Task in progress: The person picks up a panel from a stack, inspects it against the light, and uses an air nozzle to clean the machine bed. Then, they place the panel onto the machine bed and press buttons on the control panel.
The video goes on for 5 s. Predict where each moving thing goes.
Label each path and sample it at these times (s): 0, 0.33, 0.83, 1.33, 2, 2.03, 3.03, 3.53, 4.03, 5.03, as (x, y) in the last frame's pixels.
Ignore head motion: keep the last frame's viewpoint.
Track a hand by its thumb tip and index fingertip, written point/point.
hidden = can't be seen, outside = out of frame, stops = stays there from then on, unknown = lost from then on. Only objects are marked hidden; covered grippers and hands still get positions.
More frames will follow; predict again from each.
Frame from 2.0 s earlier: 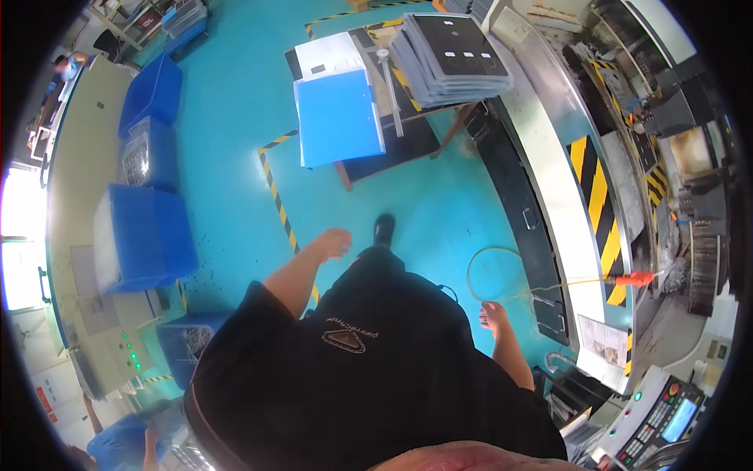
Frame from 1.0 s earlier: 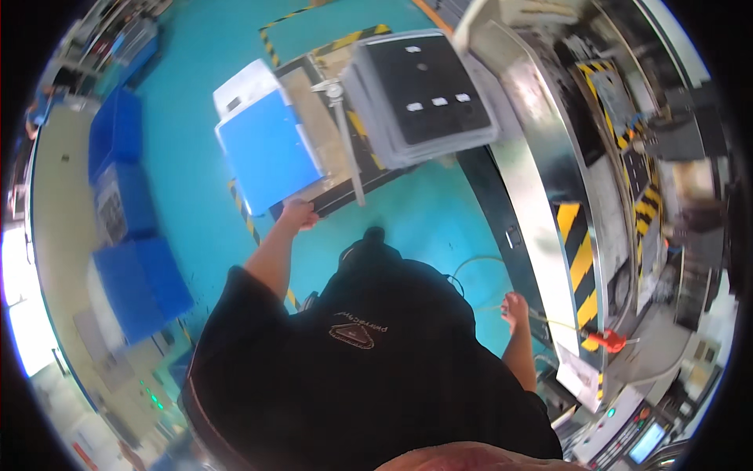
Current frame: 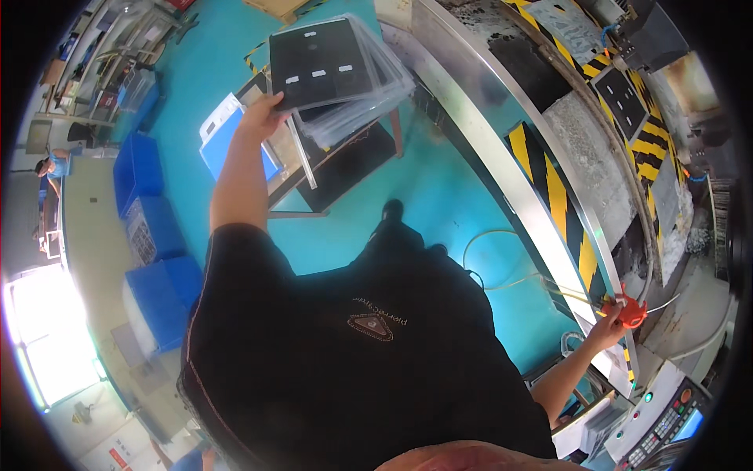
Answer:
black panel with clear edges: (320, 64) (248, 0) hidden hidden hidden hidden (99, 61) hidden hidden hidden
left hand: (281, 93)/(283, 96) (216, 56)/(211, 43) (97, 40)/(90, 29) unknown
right hand: (623, 304)/(623, 303) (624, 289)/(630, 295) (638, 286)/(652, 299) (601, 221)/(626, 209) (593, 219)/(617, 229) (593, 219)/(618, 230) (598, 216)/(623, 220) (572, 109)/(619, 72) unknown

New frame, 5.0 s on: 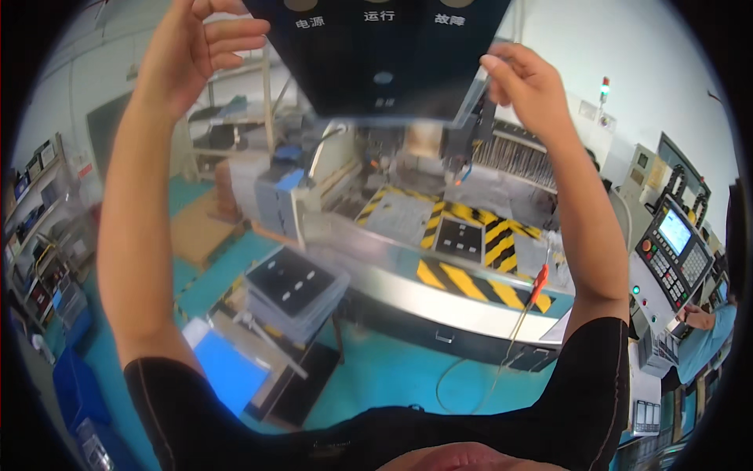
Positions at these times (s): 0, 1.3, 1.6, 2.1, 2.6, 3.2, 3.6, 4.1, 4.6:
black panel with clear edges: (382, 47) (471, 128) (618, 209) hidden hidden hidden hidden hidden (661, 447)
left hand: outside/(238, 17) (375, 116)/(371, 92) (545, 177)/(546, 149) (699, 329)/(709, 304) unknown
right hand: (486, 64)/(484, 54) (568, 121)/(579, 65) (654, 238)/(703, 183) unknown

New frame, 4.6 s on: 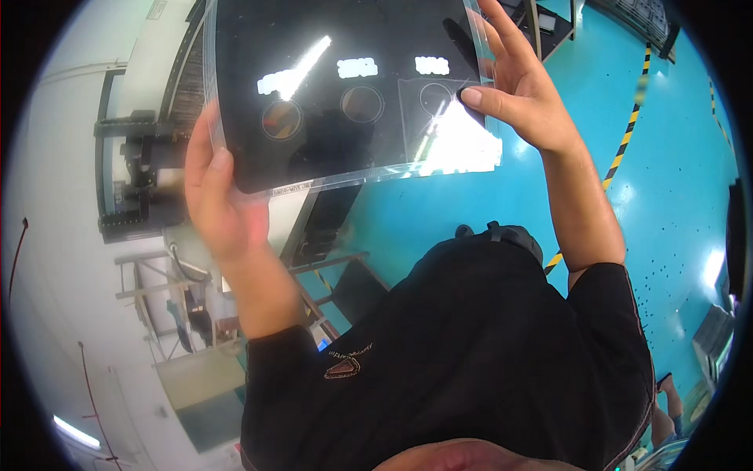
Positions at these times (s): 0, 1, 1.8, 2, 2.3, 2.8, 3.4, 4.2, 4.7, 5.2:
black panel with clear edges: (351, 73) (342, 95) (367, 89) (366, 85) (362, 89) (353, 193) (297, 250) (276, 279) (293, 347) (279, 350)
red air blow gun: (260, 122) (260, 122) (260, 122) (260, 122) (260, 122) (260, 122) (260, 122) (260, 122) (242, 121) (232, 285)
left hand: (220, 156)/(216, 102) (224, 195)/(218, 138) (253, 192)/(248, 139) (260, 193)/(251, 145) (275, 200)/(268, 156) (332, 255)/(328, 225) (296, 291)/(292, 273) (290, 299)/(288, 296) (308, 357)/(307, 358) (296, 373)/(293, 370)
right hand: (484, 118)/(528, 4) (474, 148)/(520, 26) (463, 147)/(492, 42) (459, 150)/(493, 45) (445, 156)/(467, 52) (392, 198)/(384, 142) (307, 241)/(289, 210) (355, 116)/(365, 106) (262, 122)/(265, 113) (252, 279)/(257, 272)

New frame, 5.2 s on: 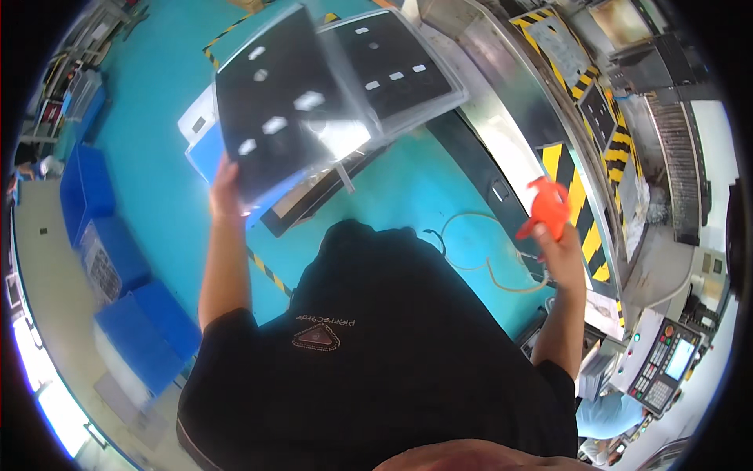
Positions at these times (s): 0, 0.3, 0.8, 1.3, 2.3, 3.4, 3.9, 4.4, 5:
black panel with clear edges: (282, 104) (286, 49) (367, 60) stops
red air blow gun: (548, 208) (496, 213) (461, 267) (480, 301) (622, 267) stops
left hand: (234, 166)/(236, 140) (248, 105)/(255, 86) (333, 146)/(331, 150) (325, 248)/(322, 252) (394, 249)/(394, 251) (403, 262)/(398, 263) (399, 267)/(394, 267) stops
right hand: (522, 238)/(520, 233) (498, 234)/(508, 236) (453, 274)/(461, 290) (472, 303)/(477, 308) (607, 260)/(612, 261) stops

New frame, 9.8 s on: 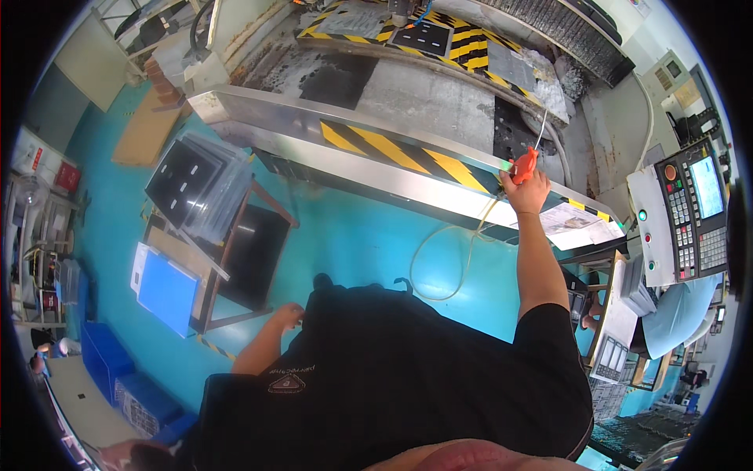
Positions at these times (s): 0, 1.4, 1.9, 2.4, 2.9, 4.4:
red air blow gun: (525, 166) (526, 167) (525, 166) (525, 167) (533, 163) (444, 71)
left hand: (303, 310)/(305, 314) (303, 312)/(305, 313) (302, 312)/(305, 313) (303, 311)/(306, 312) (300, 288)/(303, 288) (347, 89)/(353, 90)
right hand: (505, 173)/(519, 170) (504, 174)/(519, 169) (504, 174)/(518, 169) (505, 174)/(519, 170) (521, 164)/(528, 162) (446, 78)/(458, 73)

